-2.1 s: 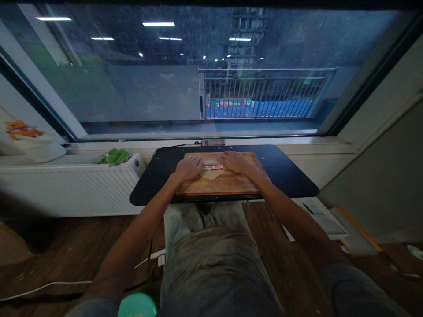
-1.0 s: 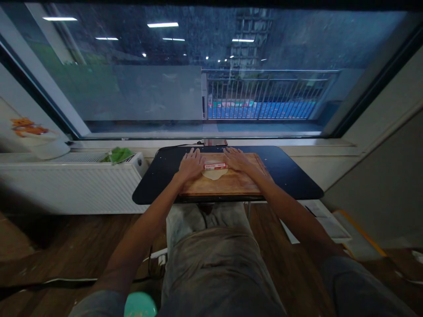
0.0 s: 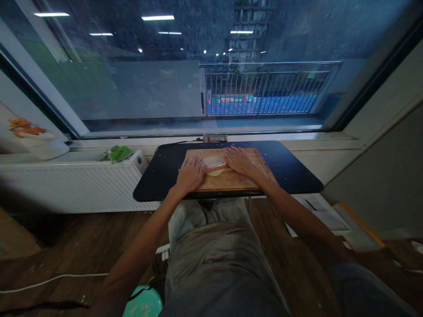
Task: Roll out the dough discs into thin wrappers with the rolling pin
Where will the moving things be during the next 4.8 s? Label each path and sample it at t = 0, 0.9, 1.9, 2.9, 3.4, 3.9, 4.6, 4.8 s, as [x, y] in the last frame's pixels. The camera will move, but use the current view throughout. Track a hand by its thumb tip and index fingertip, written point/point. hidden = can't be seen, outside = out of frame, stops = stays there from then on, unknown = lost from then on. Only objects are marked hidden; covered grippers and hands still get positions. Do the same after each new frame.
wooden rolling pin with red and white label: [215, 165] [218, 166] [228, 139] [229, 137] [226, 141] [222, 174] [221, 171] [223, 176]
flat pale dough disc: [213, 166] [213, 166] [218, 165] [217, 161] [219, 173] stops
left hand: [204, 165]/[202, 159] [214, 175]/[210, 163] [219, 177]/[218, 166] [213, 175]/[217, 173] [209, 172]/[205, 181] [208, 162]/[208, 157] [207, 159]/[209, 150] [210, 164]/[210, 156]
right hand: [226, 157]/[223, 151] [228, 158]/[222, 154] [237, 149]/[237, 147] [237, 150]/[235, 148] [237, 151]/[235, 148] [238, 178]/[229, 171] [232, 162]/[227, 156] [234, 168]/[228, 159]

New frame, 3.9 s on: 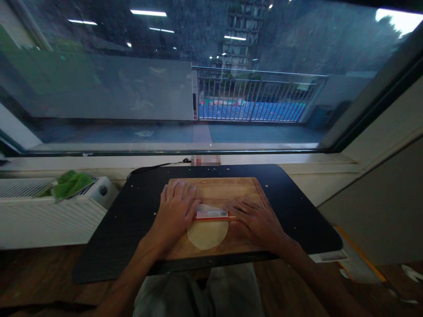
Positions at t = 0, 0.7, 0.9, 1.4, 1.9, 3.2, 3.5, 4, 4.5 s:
wooden rolling pin with red and white label: [213, 215] [212, 205] [214, 215] [212, 207] [212, 199] [212, 202] [212, 205] [211, 201] [211, 206]
left hand: [194, 199]/[196, 189] [194, 190]/[197, 175] [197, 199]/[198, 185] [196, 186]/[196, 172] [195, 178]/[191, 163] [198, 187]/[197, 173] [198, 192]/[197, 178] [200, 187]/[198, 173] [198, 194]/[199, 184]
right hand: [233, 220]/[222, 209] [225, 195]/[219, 184] [228, 204]/[221, 190] [225, 195]/[218, 182] [223, 186]/[219, 173] [225, 192]/[221, 180] [225, 196]/[222, 183] [222, 193]/[218, 179] [220, 202]/[217, 191]

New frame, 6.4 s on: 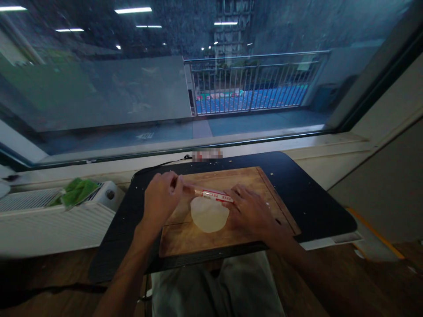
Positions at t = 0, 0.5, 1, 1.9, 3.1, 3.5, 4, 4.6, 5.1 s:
wooden rolling pin with red and white label: [211, 195] [212, 202] [210, 197] [211, 197] [211, 199] [207, 199] [211, 202] [214, 201] [211, 206]
left hand: [183, 179]/[181, 186] [192, 187]/[193, 176] [193, 182]/[191, 169] [194, 183]/[192, 172] [201, 201]/[192, 185] [206, 207]/[195, 192] [196, 205]/[189, 189] [190, 196]/[188, 184] [186, 186]/[186, 171]
right hand: [225, 200]/[224, 194] [221, 189]/[219, 177] [221, 182]/[217, 169] [222, 187]/[219, 172] [217, 181]/[208, 169] [194, 179]/[185, 168] [217, 186]/[205, 175] [231, 188]/[227, 175] [240, 200]/[233, 189]

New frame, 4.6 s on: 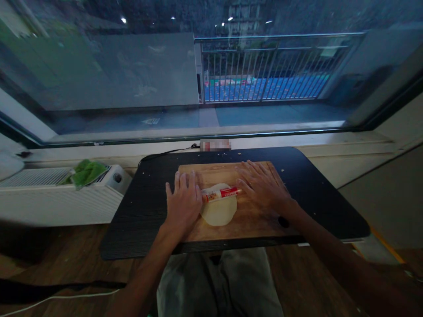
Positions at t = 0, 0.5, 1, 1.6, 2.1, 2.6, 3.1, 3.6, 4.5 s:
wooden rolling pin with red and white label: [219, 194] [216, 198] [220, 197] [219, 194] [219, 198] [220, 188] [221, 195] [216, 185] [215, 185]
left hand: [195, 187]/[194, 174] [192, 176]/[193, 161] [205, 166]/[205, 154] [197, 168]/[196, 156] [200, 171]/[200, 163] [202, 162]/[201, 155] [202, 182]/[200, 171] [194, 171]/[191, 161] [196, 170]/[194, 162]
right hand: [238, 182]/[234, 168] [247, 195]/[239, 183] [243, 205]/[238, 188] [245, 190]/[241, 172] [241, 199]/[237, 182] [239, 182]/[241, 163] [237, 186]/[234, 170] [224, 164]/[221, 152] [223, 167]/[219, 154]

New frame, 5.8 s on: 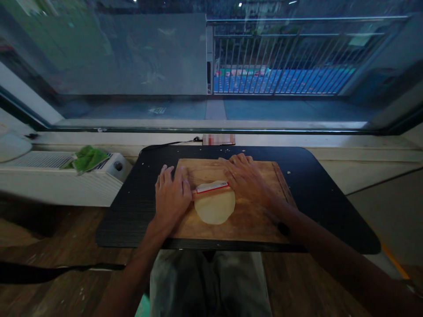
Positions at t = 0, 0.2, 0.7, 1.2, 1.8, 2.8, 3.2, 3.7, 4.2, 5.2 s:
wooden rolling pin with red and white label: [211, 188] [211, 185] [211, 193] [210, 188] [208, 190] [211, 192] [209, 194] [219, 182] [219, 190] [222, 179]
left hand: [183, 179]/[182, 167] [182, 170]/[182, 160] [181, 183]/[185, 170] [185, 174]/[191, 165] [180, 181]/[183, 169] [205, 195]/[206, 185] [203, 200]/[199, 190] [204, 181]/[208, 179] [213, 188]/[209, 174] [206, 158]/[206, 150]
right hand: [225, 169]/[220, 158] [222, 162]/[216, 150] [227, 177]/[223, 161] [224, 179]/[224, 163] [220, 187]/[220, 185] [216, 202]/[219, 185] [222, 202]/[219, 188] [233, 189]/[222, 180] [228, 196]/[223, 181] [236, 161]/[236, 152]

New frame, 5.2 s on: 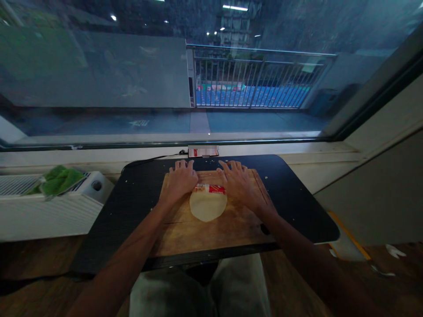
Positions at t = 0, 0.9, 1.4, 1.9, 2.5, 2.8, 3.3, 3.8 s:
left hand: [192, 170]/[192, 162] [193, 167]/[192, 162] [195, 172]/[194, 169] [197, 169]/[195, 167] [196, 166]/[196, 166] [196, 169]/[194, 170] stops

